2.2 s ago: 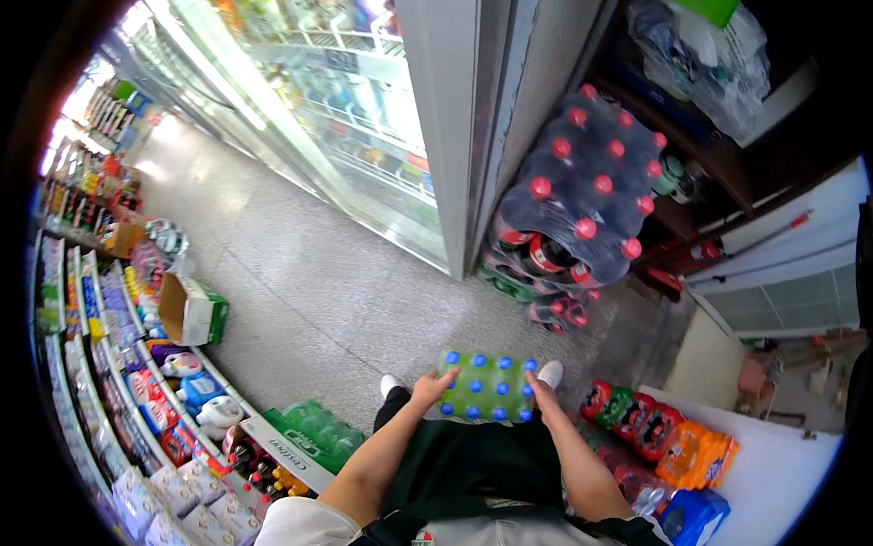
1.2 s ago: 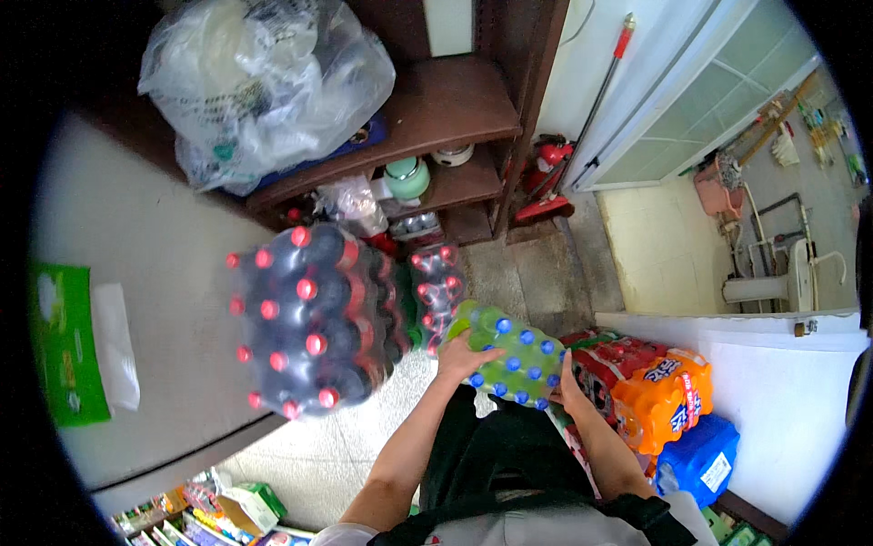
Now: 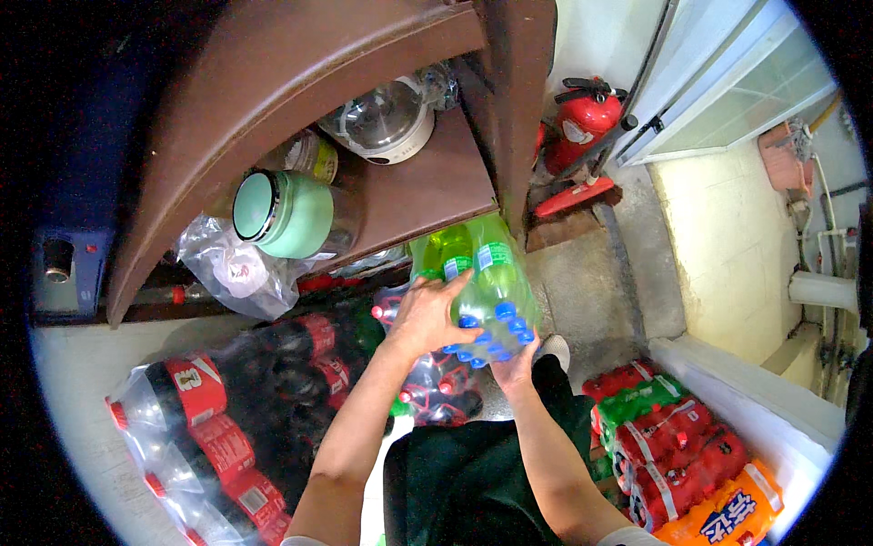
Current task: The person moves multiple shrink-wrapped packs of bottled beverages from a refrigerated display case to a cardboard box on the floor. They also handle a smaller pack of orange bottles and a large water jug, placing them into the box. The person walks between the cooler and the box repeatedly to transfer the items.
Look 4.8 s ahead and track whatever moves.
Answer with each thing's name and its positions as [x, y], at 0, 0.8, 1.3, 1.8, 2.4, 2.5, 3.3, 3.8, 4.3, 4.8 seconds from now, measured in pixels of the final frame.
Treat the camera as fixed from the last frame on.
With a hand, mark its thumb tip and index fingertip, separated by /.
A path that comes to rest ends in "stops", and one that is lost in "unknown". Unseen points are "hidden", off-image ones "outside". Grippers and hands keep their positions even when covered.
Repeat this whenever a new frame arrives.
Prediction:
green bottle pack with blue caps: [475, 287] [480, 289] [491, 299] [512, 327] [531, 326] [530, 325] [530, 324] [529, 323] [508, 310] [475, 271]
narrow cola pack with red handles: [430, 369] [430, 369] [430, 369] [430, 369] [430, 369] [432, 354] [459, 408] stops
left hand: [476, 334]/[466, 274] [511, 358]/[489, 305] [520, 346]/[494, 300] [531, 360]/[508, 319] [503, 303]/[492, 284] [471, 292]/[458, 275] [482, 382]/[468, 362] [527, 304]/[507, 289] [524, 312]/[495, 276] [483, 247]/[456, 208]
right hand: [538, 328]/[508, 315] [545, 330]/[517, 323] [553, 350]/[527, 343] [571, 368]/[553, 358] [573, 337]/[558, 350] [575, 335]/[559, 348] [575, 333]/[554, 330] [574, 335]/[550, 337] [561, 341]/[530, 338] [520, 293]/[491, 290]

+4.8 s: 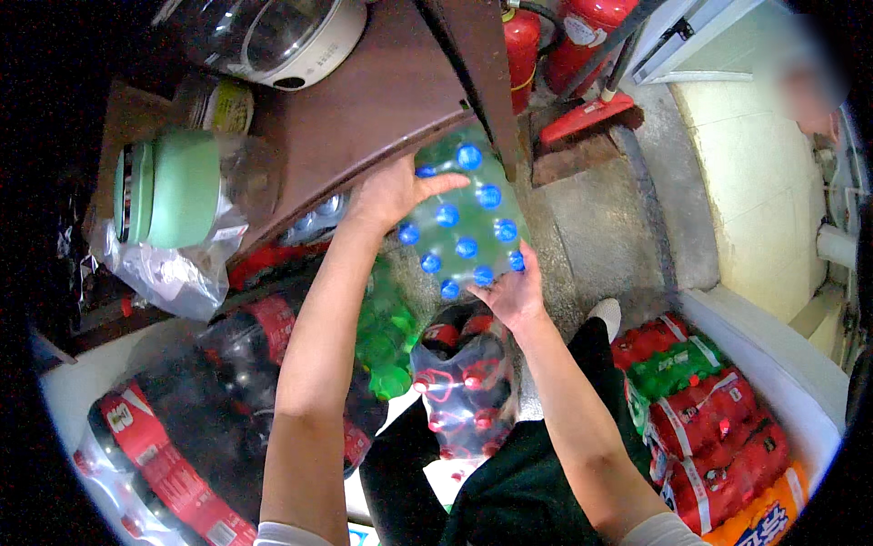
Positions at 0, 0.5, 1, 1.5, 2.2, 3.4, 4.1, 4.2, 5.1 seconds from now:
green bottle pack with blue caps: [460, 218] [442, 182] [445, 169] [431, 175] [431, 175] [431, 175] [431, 175] [431, 175] hidden
narrow cola pack with red handles: [465, 382] [465, 382] [465, 382] [465, 382] [477, 384] [432, 324] stops
left hand: [466, 185]/[426, 136] [444, 184]/[416, 139] [419, 192]/[418, 148] [419, 409]/[404, 398] [447, 439]/[479, 444] [405, 417]/[424, 416] [368, 541]/[369, 529] [356, 530]/[358, 522] outside
right hand: [526, 243]/[489, 240] [503, 191]/[465, 196] [483, 181]/[452, 178] [542, 385]/[543, 386] [526, 409]/[501, 407] [490, 358]/[491, 368] [489, 481]/[492, 459] [513, 485]/[519, 465] [483, 497]/[488, 476]

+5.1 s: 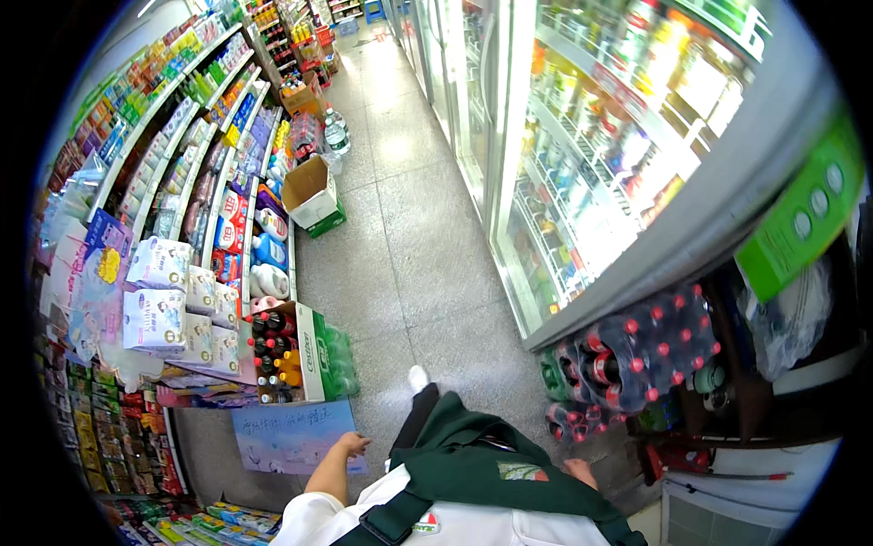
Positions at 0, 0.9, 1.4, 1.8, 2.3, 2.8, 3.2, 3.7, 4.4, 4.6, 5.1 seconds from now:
left hand: [371, 440]/[366, 445] [320, 349]/[319, 355] [302, 259]/[304, 265] [280, 219]/[281, 225] [291, 179]/[291, 184] [306, 143]/[306, 151] [313, 158]/[310, 162] [312, 117]/[313, 122] [329, 125]/[329, 126] [331, 127]/[332, 128] [332, 119]/[334, 122]
right hand: [561, 462]/[564, 460] [471, 300]/[478, 305] [431, 170]/[437, 172] [410, 208]/[413, 216] [405, 161]/[409, 168] [400, 104]/[405, 106] [361, 93]/[365, 95] [329, 97]/[331, 100] [337, 121]/[333, 123] [335, 123]/[335, 124] [330, 114]/[333, 117]

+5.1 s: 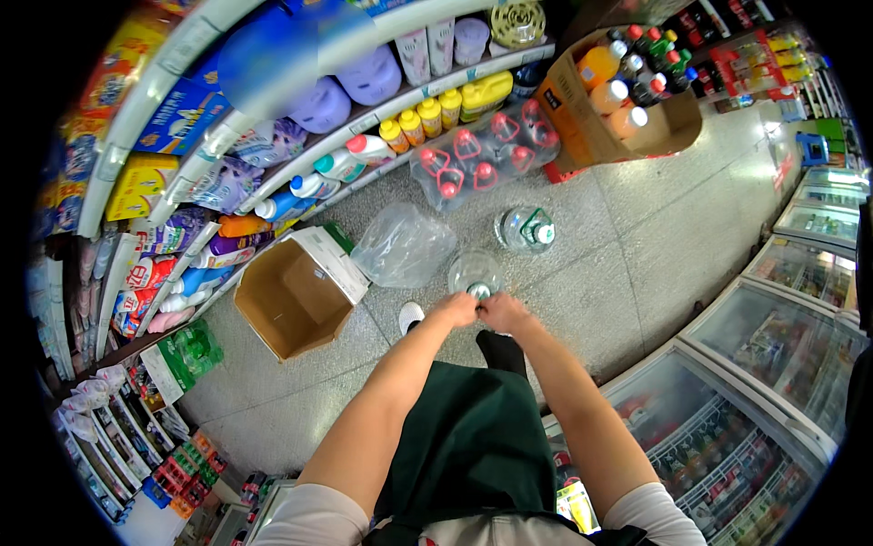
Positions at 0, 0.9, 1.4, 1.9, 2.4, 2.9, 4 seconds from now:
clear water jug with green handle: [475, 277] [354, 438] [284, 498] [214, 508] [173, 489] [137, 459] [78, 364]
left hand: [473, 313]/[471, 311] [359, 482]/[359, 465] [280, 528]/[280, 517] [208, 524]/[212, 521] [163, 499]/[167, 497] [129, 467]/[131, 466] [70, 370]/[72, 368]
right hand: [479, 312]/[483, 310] [349, 492]/[358, 476] [270, 530]/[278, 522] [202, 527]/[206, 521] [160, 501]/[163, 496] [126, 467]/[129, 464] [68, 369]/[71, 368]

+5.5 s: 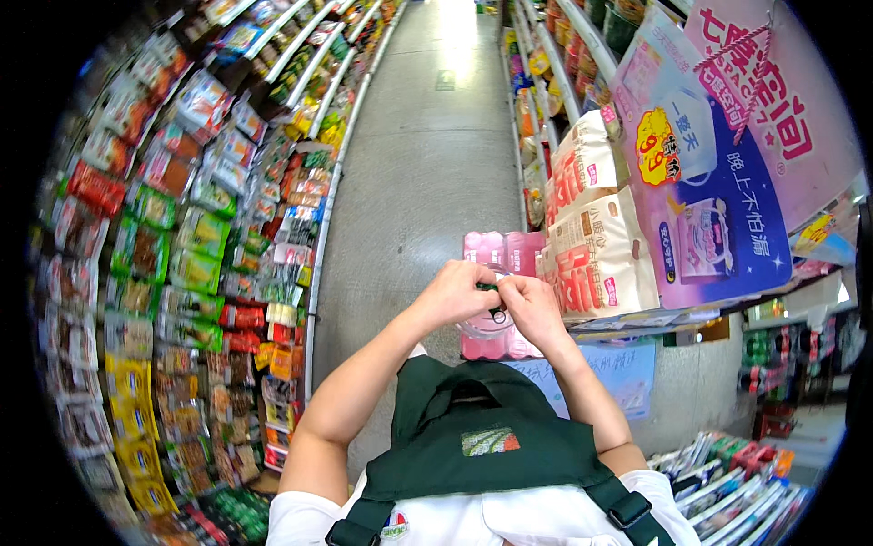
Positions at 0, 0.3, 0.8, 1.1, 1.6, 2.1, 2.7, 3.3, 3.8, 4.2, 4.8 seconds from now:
clear water jug with green handle: [486, 311] [492, 251] [505, 234] [508, 236] [518, 241] [521, 243] [515, 251] [515, 251] hidden hidden hidden
left hand: [500, 297]/[498, 289] [512, 245]/[513, 241] [525, 231]/[528, 230] [521, 231]/[525, 230] [495, 250]/[521, 203] [498, 263]/[526, 214] [437, 289]/[440, 269] [552, 458]/[564, 445] [641, 417]/[645, 412] [728, 423]/[730, 420] [686, 369]/[681, 371]
right hand: [505, 284]/[503, 301] [524, 237]/[519, 255] [538, 232]/[529, 246] [538, 236]/[526, 248] [531, 276]/[528, 278] [543, 265]/[532, 239] [492, 321]/[513, 317] [575, 498]/[579, 492] [658, 487]/[658, 483] [718, 470]/[716, 468] [785, 382]/[783, 379]

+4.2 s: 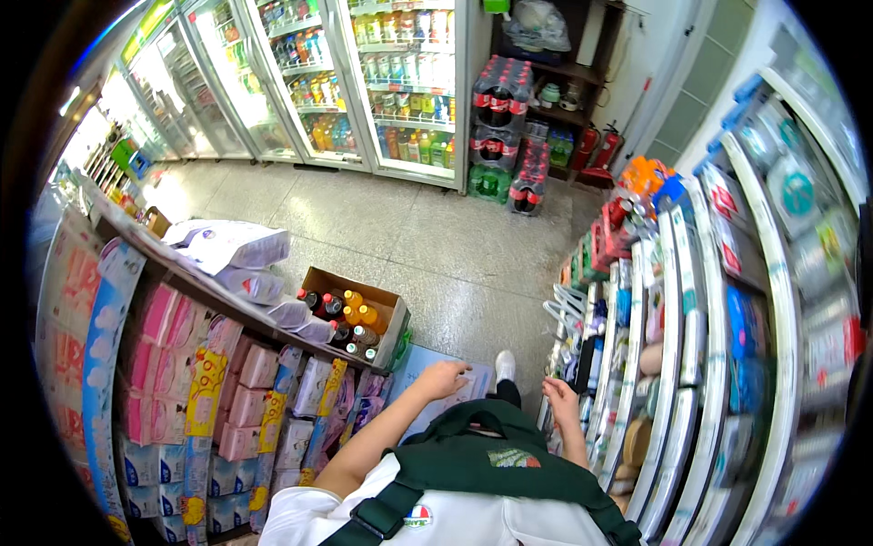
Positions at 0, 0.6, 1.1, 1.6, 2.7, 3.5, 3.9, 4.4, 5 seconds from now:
left hand: [464, 380]/[467, 368] [403, 375]/[403, 381] [359, 226]/[356, 232] [343, 254]/[346, 264] [235, 185]/[236, 192] [181, 208]/[183, 212] [178, 207]/[181, 210] [189, 218]/[193, 227] [194, 218]/[196, 219]
right hand: [547, 385]/[547, 379] [499, 202]/[495, 201] [411, 156]/[410, 158] [350, 127]/[350, 130] [265, 137]/[268, 139] [186, 172]/[188, 175] [181, 187]/[182, 192] [184, 217]/[182, 225] [189, 216]/[191, 219]

